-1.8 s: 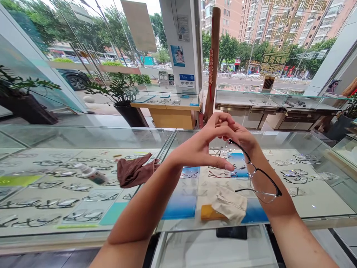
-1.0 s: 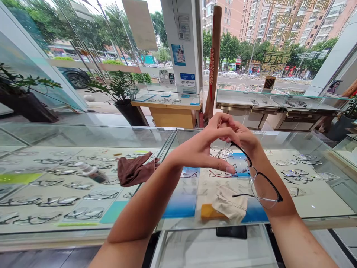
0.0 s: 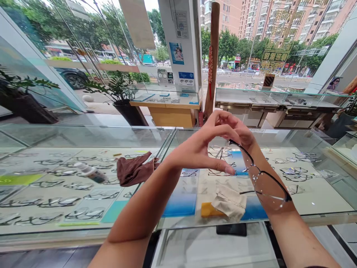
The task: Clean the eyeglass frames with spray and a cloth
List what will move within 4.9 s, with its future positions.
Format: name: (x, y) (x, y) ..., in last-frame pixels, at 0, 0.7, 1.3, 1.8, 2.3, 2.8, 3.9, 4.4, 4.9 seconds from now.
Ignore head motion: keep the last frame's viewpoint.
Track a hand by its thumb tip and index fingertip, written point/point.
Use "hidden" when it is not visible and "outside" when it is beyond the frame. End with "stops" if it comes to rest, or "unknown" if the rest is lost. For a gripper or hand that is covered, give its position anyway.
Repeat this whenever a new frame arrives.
black half-rim eyeglasses: (254, 168) (217, 103) (217, 99) (216, 98) (220, 101) stops
left hand: (235, 183)/(237, 148) (212, 115)/(196, 97) (206, 112)/(196, 94) (204, 110)/(195, 93) (214, 114)/(197, 93) (217, 114)/(197, 89) (213, 114)/(187, 83) (214, 114)/(188, 83) (214, 116)/(189, 86)
right hand: (227, 132)/(223, 124) (255, 91)/(246, 102) (251, 98)/(246, 97) (251, 99)/(246, 99) (250, 94)/(245, 100) (248, 96)/(247, 99) (254, 99)/(252, 90) (254, 99)/(249, 91) (255, 98)/(250, 97)

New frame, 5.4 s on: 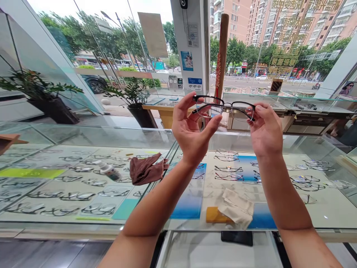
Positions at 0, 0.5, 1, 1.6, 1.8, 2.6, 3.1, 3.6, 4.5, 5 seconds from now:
black half-rim eyeglasses: (226, 107) (223, 107) (238, 121) (268, 107) (295, 126) (319, 170) (314, 168) (312, 168) hidden hidden
thin dark-rimmed eyeglasses: hidden hidden hidden hidden hidden hidden hidden hidden (321, 165) (332, 146)
left hand: (221, 120)/(194, 92) (217, 112)/(194, 92) (221, 111)/(223, 113) (219, 125)/(215, 115) (217, 126)/(210, 110) (225, 135)/(219, 117) (230, 136)/(219, 120) (227, 132)/(218, 119) (228, 134)/(225, 129) (237, 140)/(231, 132)
right hand: (257, 106)/(250, 105) (254, 107)/(248, 106) (229, 129)/(227, 111) (257, 126)/(261, 118) (290, 142)/(296, 137) (334, 177)/(330, 177) (322, 174)/(325, 173) (319, 166)/(319, 164) (327, 163)/(322, 166) (334, 144)/(330, 150)

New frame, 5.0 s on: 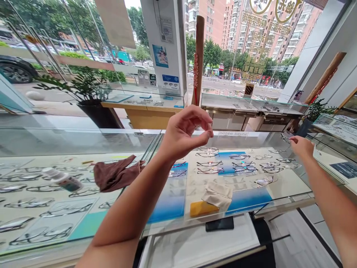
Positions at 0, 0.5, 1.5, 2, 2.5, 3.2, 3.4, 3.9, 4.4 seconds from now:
thin dark-rimmed eyeglasses: (287, 138) (215, 140) (207, 151) (207, 151) (204, 152) (204, 154) (205, 154) (211, 152) (212, 147)
left hand: (216, 133)/(210, 126) (201, 141)/(196, 136) (197, 155)/(197, 155) (201, 153)/(198, 153) (207, 156)/(203, 156) (209, 161)/(204, 159) (207, 158)/(203, 157) (192, 143)/(187, 145) (184, 142)/(185, 145)
right hand: (288, 137)/(286, 141) (216, 140)/(214, 140) (210, 149)/(207, 149) (210, 150)/(207, 150) (209, 152)/(205, 154) (207, 153)/(207, 156) (208, 151)/(208, 156) (213, 151)/(216, 154) (216, 143)/(217, 147)

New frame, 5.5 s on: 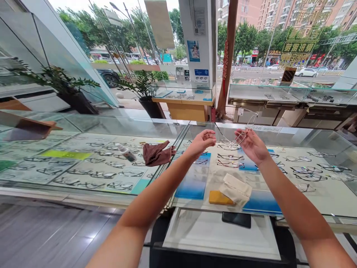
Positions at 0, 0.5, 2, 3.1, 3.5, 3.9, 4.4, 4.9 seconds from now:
thin dark-rimmed eyeglasses: (244, 127) (249, 125) (244, 132) (236, 137) (233, 140) (230, 143) (231, 143) (232, 141)
small white spray bottle: (128, 155) (128, 155) (207, 133) (208, 137) (206, 140) (208, 143) (212, 145) (189, 132)
left hand: (219, 140)/(215, 134) (134, 134)/(125, 129) (218, 140)/(210, 136) (217, 148)/(212, 144) (198, 124)/(207, 148) (207, 128)/(208, 152) (213, 133)/(211, 154) (223, 142)/(213, 155)
right hand: (246, 129)/(246, 131) (249, 126)/(250, 129) (243, 133)/(241, 135) (236, 138)/(236, 141) (232, 141)/(233, 144) (229, 144)/(230, 148) (230, 143)/(231, 147) (232, 141)/(232, 144)

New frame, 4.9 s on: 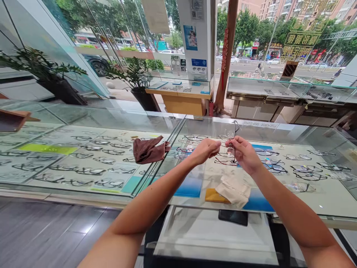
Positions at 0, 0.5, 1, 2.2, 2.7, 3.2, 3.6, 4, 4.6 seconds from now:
thin dark-rimmed eyeglasses: (232, 140) (236, 137) (236, 137) (243, 130) stops
small white spray bottle: (188, 130) (172, 120) (173, 124) (175, 127) stops
beige cleaning cloth: (233, 191) (233, 191) (233, 191) (233, 191) (236, 193) (240, 199) (240, 200) (239, 202) (239, 195)
left hand: (222, 140)/(211, 154) (178, 123)/(176, 123) (180, 128)/(173, 124) (229, 185)/(233, 185) (232, 190)/(230, 188) (241, 196)/(237, 191) (245, 194)/(243, 193) (248, 197)/(243, 194) (244, 178)/(240, 182)
right hand: (232, 140)/(232, 143) (236, 137)/(237, 139) (237, 136)/(237, 139) (242, 127)/(242, 133) stops

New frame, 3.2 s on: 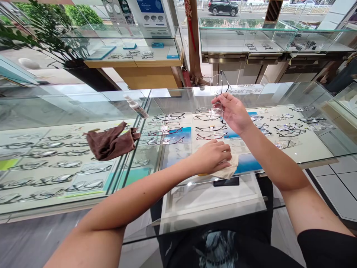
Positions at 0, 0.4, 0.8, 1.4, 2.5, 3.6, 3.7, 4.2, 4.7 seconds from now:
thin dark-rimmed eyeglasses: (219, 95) (219, 96) (220, 97) (220, 96) (216, 107) (211, 105) (209, 104) outside outside
beige cleaning cloth: (228, 168) (228, 169) (227, 171) (226, 166) (191, 127) (207, 133) (207, 133) (200, 12) hidden
left hand: (230, 164)/(226, 161) (234, 162)/(232, 161) (236, 164)/(232, 162) (230, 148)/(228, 153) (189, 100)/(189, 108) (214, 123)/(214, 127) (214, 124)/(215, 124) outside/(217, 7) (229, 44)/(229, 48)
right hand: (217, 92)/(219, 100) (215, 93)/(219, 101) (216, 94)/(218, 102) (218, 94)/(220, 101) (216, 104)/(217, 109) (209, 109)/(212, 114) (208, 107)/(211, 111) outside outside/(228, 16)

